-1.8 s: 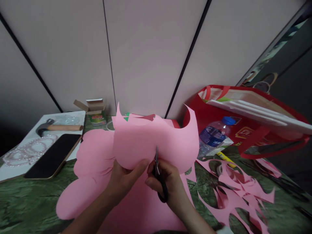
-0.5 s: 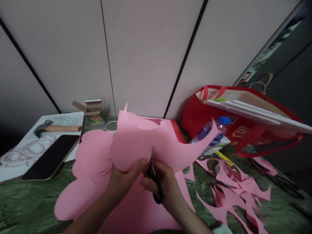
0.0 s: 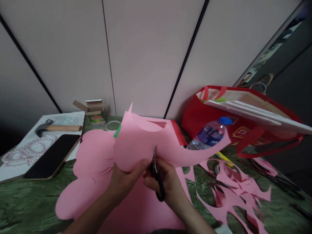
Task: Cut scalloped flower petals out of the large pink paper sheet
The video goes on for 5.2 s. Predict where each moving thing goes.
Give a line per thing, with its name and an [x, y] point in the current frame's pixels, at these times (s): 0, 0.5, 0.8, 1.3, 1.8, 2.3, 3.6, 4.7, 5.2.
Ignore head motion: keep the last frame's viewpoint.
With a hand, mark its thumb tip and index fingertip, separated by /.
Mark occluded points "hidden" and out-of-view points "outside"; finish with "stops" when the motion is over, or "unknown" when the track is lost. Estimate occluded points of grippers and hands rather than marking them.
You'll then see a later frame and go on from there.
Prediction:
left hand: [146, 159]/[146, 163] [146, 160]/[145, 160] [145, 159]/[144, 159] [144, 159]/[142, 157] [142, 157]/[140, 157] [141, 156]/[140, 162] [143, 160]/[137, 161] [146, 161]/[139, 151] [143, 161]/[137, 159]
right hand: [141, 183]/[147, 172] [141, 183]/[148, 173] [142, 181]/[149, 175] [141, 180]/[149, 177] [142, 178]/[149, 176] [139, 180]/[147, 181] [141, 180]/[150, 177] [142, 181]/[150, 174] [143, 180]/[151, 175]

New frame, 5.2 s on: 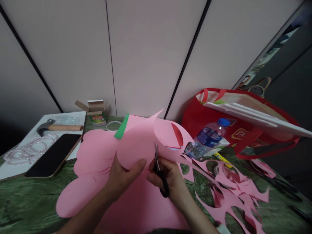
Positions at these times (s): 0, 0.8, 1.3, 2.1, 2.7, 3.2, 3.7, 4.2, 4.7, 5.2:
left hand: [144, 160]/[138, 158] [141, 157]/[138, 157] [148, 159]/[147, 158] [148, 161]/[149, 161] [147, 162]/[144, 166] [146, 160]/[140, 167] [145, 155]/[140, 163] [147, 157]/[143, 158] [147, 158]/[145, 160] [146, 158]/[143, 159]

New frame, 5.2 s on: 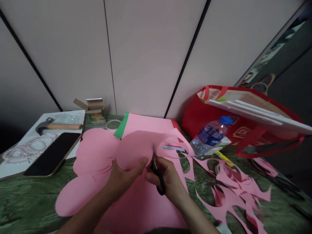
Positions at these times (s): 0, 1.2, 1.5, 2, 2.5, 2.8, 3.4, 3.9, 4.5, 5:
left hand: [145, 157]/[142, 158] [141, 156]/[135, 164] [140, 153]/[134, 167] [146, 157]/[141, 166] [147, 158]/[143, 163] [146, 159]/[139, 171] [144, 157]/[139, 172] [143, 156]/[137, 171] [145, 159]/[137, 169] [145, 159]/[142, 157]
right hand: [141, 178]/[149, 172] [143, 174]/[150, 173] [143, 172]/[149, 173] [141, 174]/[148, 169] [142, 174]/[149, 168] [142, 174]/[149, 169] [143, 171]/[149, 169] [143, 170]/[151, 171] [141, 173]/[147, 166] [142, 174]/[147, 162]

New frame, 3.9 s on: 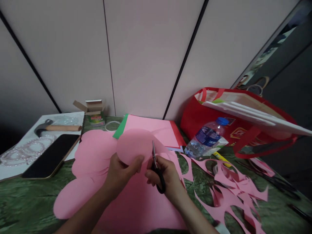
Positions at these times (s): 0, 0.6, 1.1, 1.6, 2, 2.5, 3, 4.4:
black-handled scissors: [156, 167] [155, 168] [156, 167] [156, 166] [157, 165] [155, 167] [184, 227] [168, 217]
rounded pink paper piece: [135, 146] [135, 151] [136, 150] [136, 148] [136, 146] [132, 143] [153, 177] [140, 191]
left hand: [142, 157]/[136, 172] [144, 160]/[137, 170] [144, 160]/[141, 158] [142, 158]/[140, 159] [141, 157]/[136, 164] [140, 151]/[135, 170] [168, 206]/outside [153, 204]/outside
right hand: [142, 171]/[149, 171] [140, 174]/[146, 166] [141, 174]/[146, 162] [141, 173]/[147, 166] [143, 171]/[147, 167] [139, 171]/[146, 168] [159, 233]/[161, 216] [150, 230]/[157, 216]

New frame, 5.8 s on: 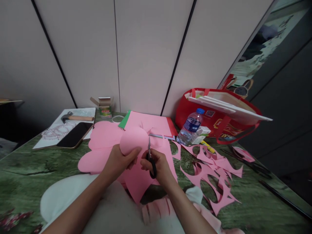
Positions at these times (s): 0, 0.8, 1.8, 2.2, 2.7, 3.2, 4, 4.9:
black-handled scissors: [151, 158] [151, 158] [152, 156] [150, 157] [149, 155] [160, 149] [156, 152] [158, 149]
rounded pink paper piece: [135, 141] [134, 138] [133, 138] [134, 137] [105, 134] stops
large pink paper sheet: [138, 174] [138, 174] [138, 174] [138, 174] [138, 174] [138, 174] [138, 174] [142, 154]
left hand: [141, 149]/[134, 163] [138, 146]/[131, 161] [136, 143]/[130, 158] [136, 144]/[132, 157] [119, 136]/[117, 133] [129, 145]/[128, 147] [133, 143]/[134, 145] [139, 151]/[141, 138]
right hand: [138, 161]/[143, 160] [140, 159]/[144, 162] [142, 158]/[145, 159] [140, 159]/[143, 156] [144, 156]/[147, 152] [155, 150]/[157, 146] [159, 155]/[155, 151] unknown

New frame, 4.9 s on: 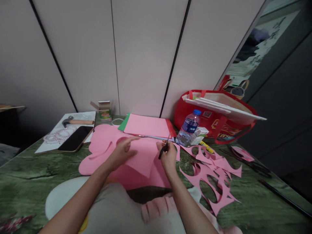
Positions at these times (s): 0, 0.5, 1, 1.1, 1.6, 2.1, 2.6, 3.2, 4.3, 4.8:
black-handled scissors: [157, 150] [158, 147] [155, 147] [150, 151] [143, 162] [145, 159] [145, 158] [147, 156] [148, 156] [149, 156]
large pink paper sheet: [141, 156] [140, 136] [133, 137] [128, 133] [129, 131] [132, 132] [133, 134] [136, 135] [137, 135] [139, 136]
left hand: [138, 153]/[140, 140] [128, 136]/[122, 140] [137, 144]/[138, 149] [132, 139]/[133, 147] [136, 145]/[134, 146] [138, 148]/[137, 147] [139, 149]/[137, 157] [140, 151]/[136, 158] [142, 151]/[139, 161] [143, 153]/[140, 161]

